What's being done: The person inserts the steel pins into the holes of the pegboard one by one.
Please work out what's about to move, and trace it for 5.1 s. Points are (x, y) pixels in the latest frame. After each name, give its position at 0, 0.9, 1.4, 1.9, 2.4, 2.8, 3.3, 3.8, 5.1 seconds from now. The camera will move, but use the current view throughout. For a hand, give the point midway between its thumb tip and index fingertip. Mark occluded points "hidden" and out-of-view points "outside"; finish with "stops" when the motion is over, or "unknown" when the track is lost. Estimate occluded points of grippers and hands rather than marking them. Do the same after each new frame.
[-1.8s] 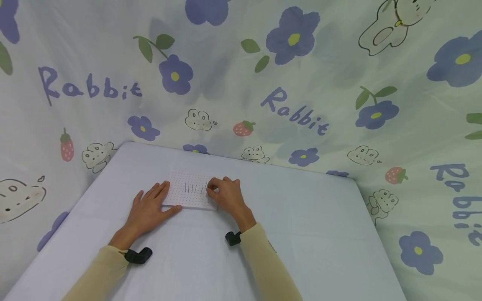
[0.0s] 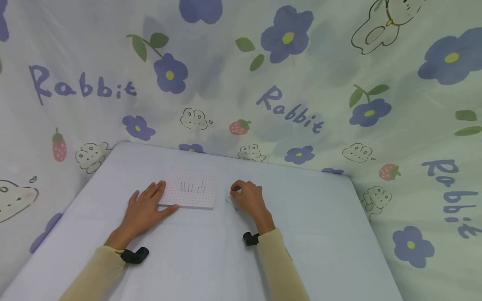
steel pin: hidden hidden hidden hidden (235, 194) (235, 195) (235, 196) (236, 196) (208, 189)
right hand: (222, 192) (230, 196) (230, 196) (229, 196) (229, 198) (229, 198) (230, 198) (230, 197) (201, 191)

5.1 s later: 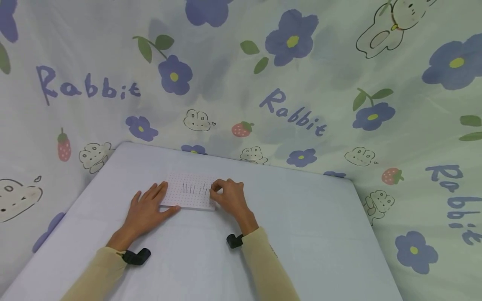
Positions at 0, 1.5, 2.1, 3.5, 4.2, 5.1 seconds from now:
right hand: (203, 192) (206, 192) (225, 190) (227, 200) stops

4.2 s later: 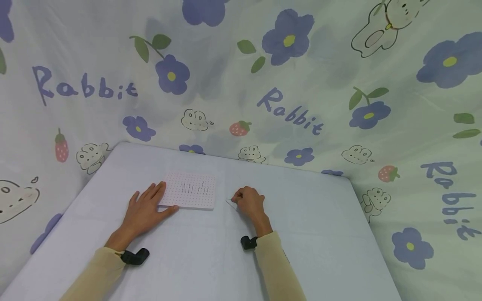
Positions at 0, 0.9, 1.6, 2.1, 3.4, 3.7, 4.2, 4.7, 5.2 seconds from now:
steel pin: (233, 198) (233, 198) (229, 193) (221, 193) (208, 199) stops
right hand: (225, 200) (225, 201) (222, 192) (214, 193) (201, 204) (200, 204) (202, 204) (207, 202) (217, 204)

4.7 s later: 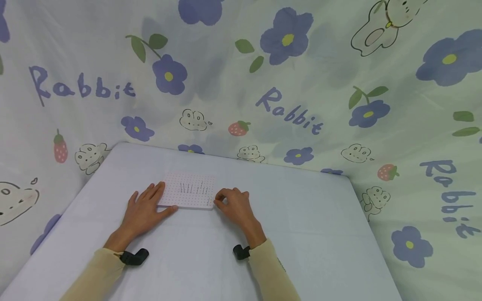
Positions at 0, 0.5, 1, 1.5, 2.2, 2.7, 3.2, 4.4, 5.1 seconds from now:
steel pin: (229, 203) (229, 203) (229, 203) (229, 204) (228, 205) (228, 205) (226, 200) (212, 192) (211, 197)
right hand: (206, 203) (216, 204) (220, 207) (219, 207) (220, 208) (220, 209) (219, 202) (204, 192) (203, 196)

